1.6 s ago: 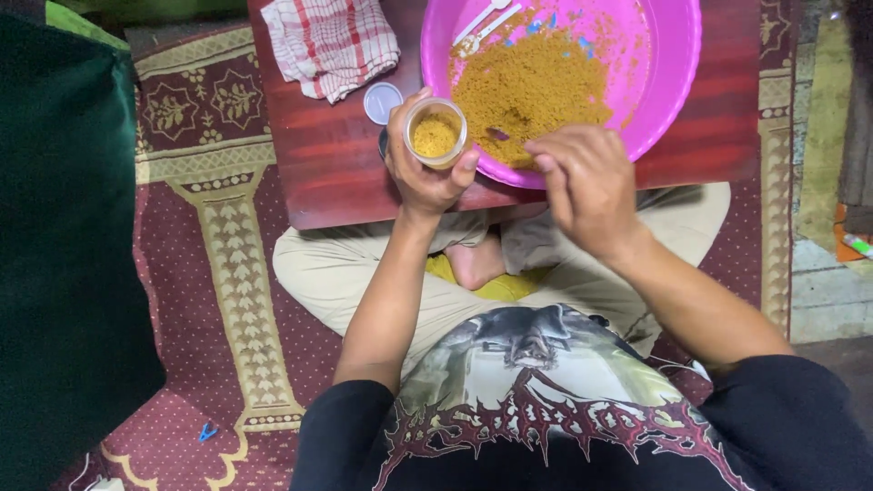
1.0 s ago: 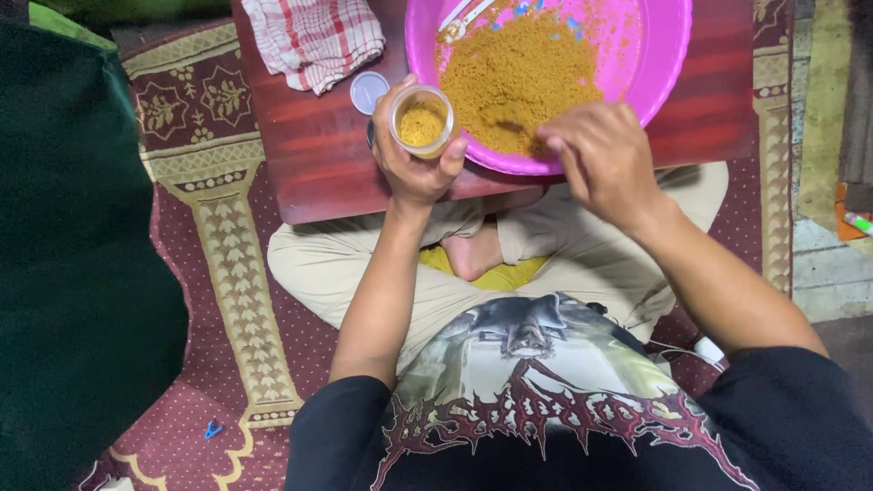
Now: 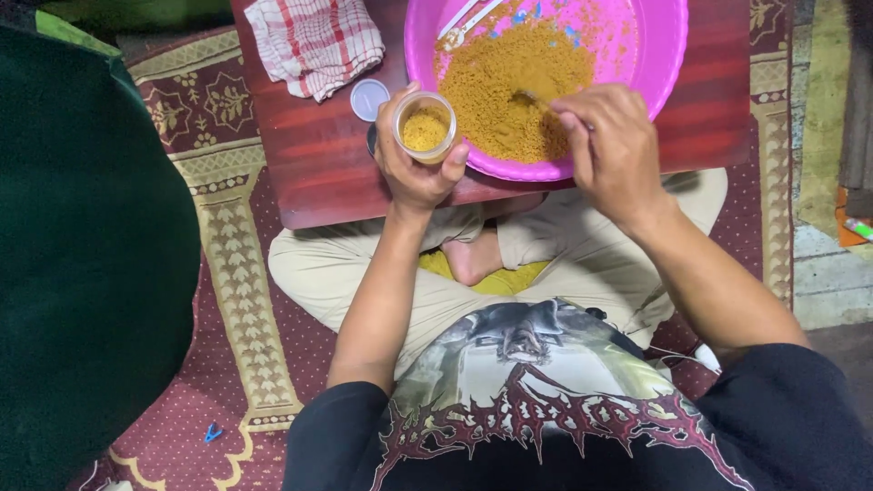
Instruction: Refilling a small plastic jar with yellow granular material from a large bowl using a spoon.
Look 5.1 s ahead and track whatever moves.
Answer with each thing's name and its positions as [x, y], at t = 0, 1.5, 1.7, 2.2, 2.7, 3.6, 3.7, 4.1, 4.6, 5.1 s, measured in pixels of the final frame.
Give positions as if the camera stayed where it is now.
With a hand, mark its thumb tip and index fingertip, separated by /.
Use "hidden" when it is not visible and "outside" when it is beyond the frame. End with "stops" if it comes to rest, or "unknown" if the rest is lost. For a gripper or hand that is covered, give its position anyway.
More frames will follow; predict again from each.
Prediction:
small clear plastic jar: [424, 127] [424, 124] [428, 123] [427, 126] [429, 124] [474, 123] [476, 123] [475, 127] stops
metal spoon: [548, 106] [596, 85] [601, 84] [574, 146] [592, 90] [589, 63] [595, 60] [513, 122] [512, 128] [507, 129]
left hand: [465, 144]/[408, 90] [464, 141]/[410, 90] [466, 141]/[414, 90] [468, 144]/[413, 91] [468, 142]/[416, 91] [503, 145]/[464, 84] stops
right hand: [562, 112]/[555, 105] [615, 90]/[606, 89] [622, 77]/[607, 87] [595, 159]/[584, 151] [620, 95]/[601, 94] [624, 42]/[604, 46] [639, 36]/[615, 38] [538, 134]/[525, 122] [542, 138]/[529, 129] [534, 148]/[522, 132]

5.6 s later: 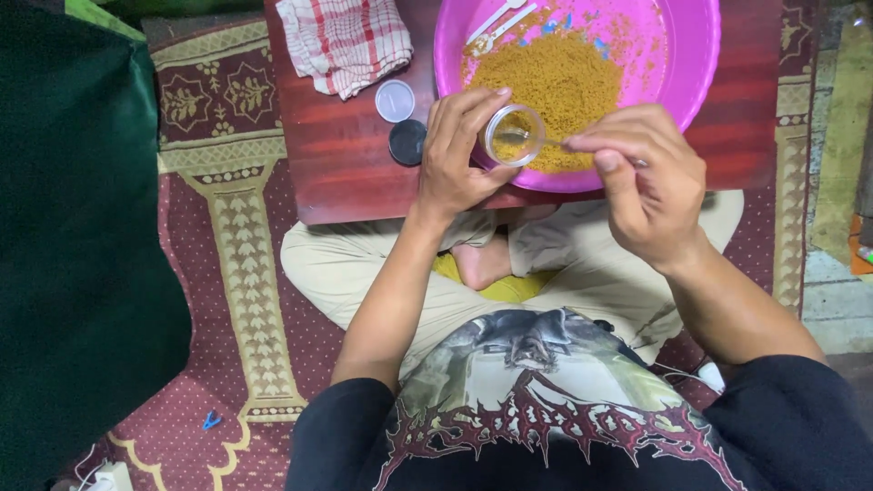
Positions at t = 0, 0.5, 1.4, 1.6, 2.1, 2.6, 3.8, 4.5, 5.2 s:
small clear plastic jar: [511, 136] [506, 147] [519, 128] [511, 124] [517, 124] [512, 122] [510, 127] [506, 128] [513, 118]
metal spoon: [557, 143] [563, 158] [538, 173] [522, 176] [531, 165] [532, 150] [551, 138] [542, 148] [560, 137]
left hand: [533, 158]/[505, 96] [540, 152]/[490, 112] [522, 150]/[491, 106] [523, 148]/[489, 102] [522, 147]/[490, 105] [517, 153]/[491, 94] [514, 145]/[488, 100] [524, 152]/[486, 97] [541, 141]/[491, 95]
right hand: [595, 149]/[577, 144] [603, 170]/[585, 154] [550, 200]/[546, 175] [550, 209]/[531, 195] [553, 193]/[533, 177] [557, 184]/[538, 162] [586, 160]/[567, 141] [571, 148]/[553, 136] [587, 130]/[571, 116]

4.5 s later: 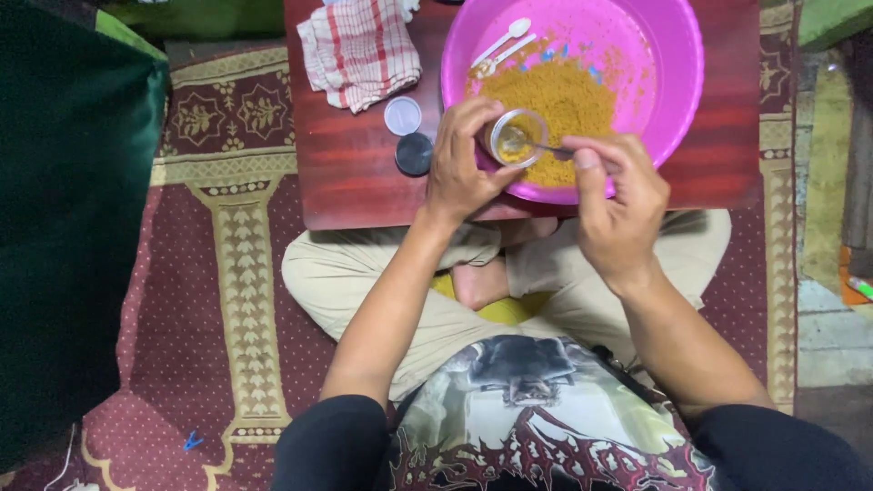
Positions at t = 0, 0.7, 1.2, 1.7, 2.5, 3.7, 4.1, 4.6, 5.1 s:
small clear plastic jar: [516, 139] [523, 130] [516, 133] [498, 125] [500, 142] [500, 149] [492, 153] [497, 160] [498, 166]
metal spoon: [554, 150] [569, 143] [544, 131] [529, 140] [534, 94] [535, 147] [532, 159] [533, 164] [527, 169]
left hand: [532, 162]/[499, 110] [547, 154]/[504, 106] [537, 154]/[505, 104] [506, 151]/[485, 94] [525, 164]/[493, 106] [515, 174]/[491, 111] [515, 171]/[475, 116] [518, 179]/[498, 121] [529, 175]/[480, 134]
right hand: [582, 149]/[564, 140] [596, 136]/[580, 124] [573, 117]/[557, 111] [550, 124]/[535, 121] [571, 46]/[549, 64] [568, 129]/[552, 133] [567, 151]/[557, 152] [564, 159]/[555, 156] [555, 158]/[552, 161]

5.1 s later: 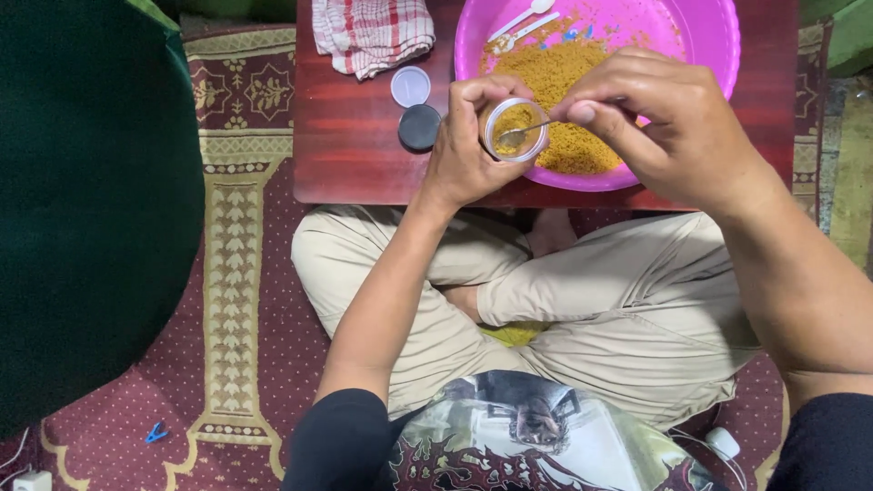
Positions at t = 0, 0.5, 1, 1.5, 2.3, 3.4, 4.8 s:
small clear plastic jar: [514, 131] [516, 119] [522, 121] [527, 114] [531, 120] stops
metal spoon: [544, 124] [553, 113] [554, 108] [568, 89] [584, 81] [578, 107] [587, 86]
left hand: [544, 145]/[499, 94] [531, 152]/[517, 71] [533, 151]/[514, 83] [529, 156]/[525, 72] [545, 157]/[533, 80] [545, 155]/[516, 89] [565, 155]/[513, 87]
right hand: [574, 112]/[570, 116] [589, 101]/[578, 102] [592, 85]/[580, 95] [604, 64]/[593, 76] [617, 45]/[606, 56] [617, 79]/[601, 88] [616, 54]/[598, 68]

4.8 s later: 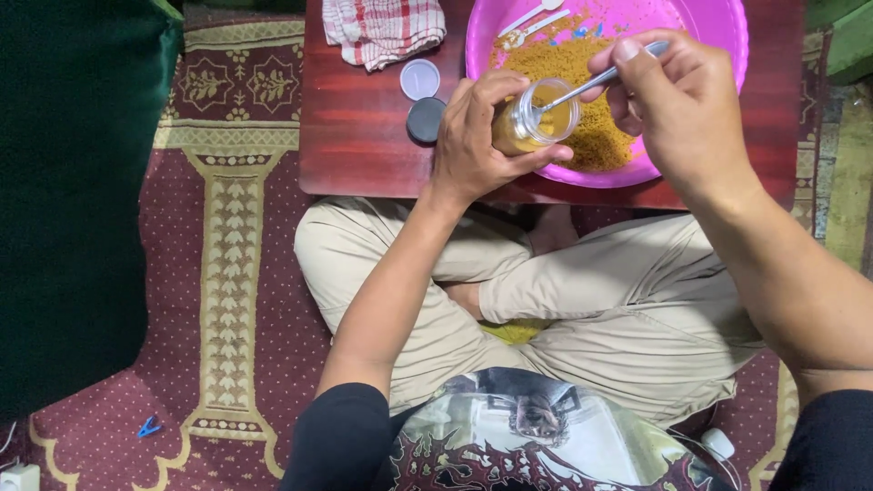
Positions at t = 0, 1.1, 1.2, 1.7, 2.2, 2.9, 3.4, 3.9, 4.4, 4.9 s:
small clear plastic jar: [540, 116] [523, 125] [519, 126] [521, 130] [531, 120] [533, 117] [535, 118] [540, 118] [523, 115] [530, 114]
metal spoon: [593, 82] [560, 119] [559, 120] [563, 117] [587, 91] [576, 106] [582, 112] [578, 109] [576, 102] [582, 92]
left hand: [570, 151]/[520, 82] [548, 141]/[528, 76] [544, 142]/[525, 76] [546, 143]/[511, 89] [551, 139]/[521, 85] [556, 141]/[530, 81] [554, 143]/[523, 76] [550, 142]/[532, 81] [542, 146]/[519, 74] [550, 147]/[518, 75]
right hand: [624, 50]/[605, 64] [591, 106]/[584, 107] [594, 111]/[586, 112] [593, 111]/[588, 113] [630, 68]/[603, 77] [608, 82]/[585, 91] [621, 82]/[599, 87] [611, 87]/[590, 94] [615, 74]/[596, 81] [616, 60]/[593, 74]

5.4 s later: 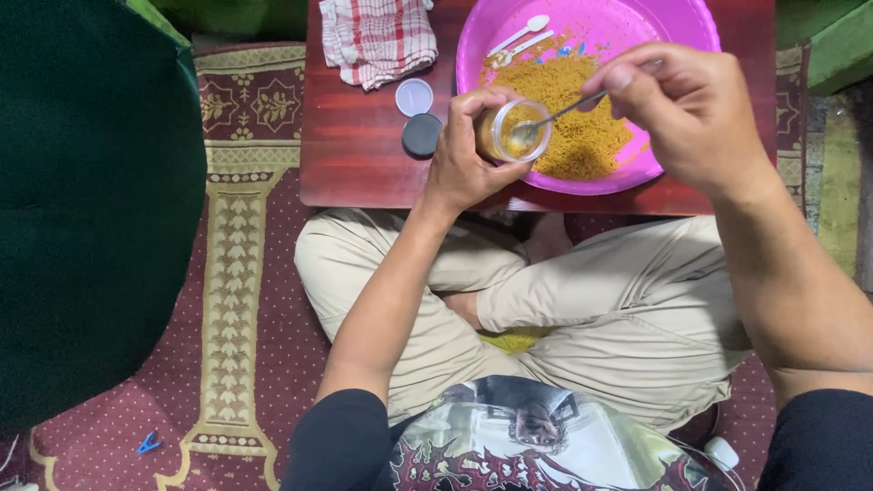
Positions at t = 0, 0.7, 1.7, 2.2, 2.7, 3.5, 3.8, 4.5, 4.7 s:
metal spoon: [573, 106] [549, 127] [560, 105] [553, 113] [547, 130] [557, 116] [552, 128] stops
left hand: [532, 161]/[498, 99] [534, 146]/[493, 98] [528, 158]/[500, 87] [526, 158]/[512, 88] [527, 162]/[494, 96] [528, 159]/[491, 102] [530, 150]/[503, 94] [527, 146]/[490, 101] [525, 152]/[494, 98]
right hand: [612, 79]/[596, 89] [587, 113]/[575, 117] [595, 90]/[581, 92] [593, 95]/[573, 100] [584, 118]/[575, 122] [597, 100]/[577, 98] [583, 106]/[561, 110] [589, 98]/[564, 106] [581, 108]/[568, 110]

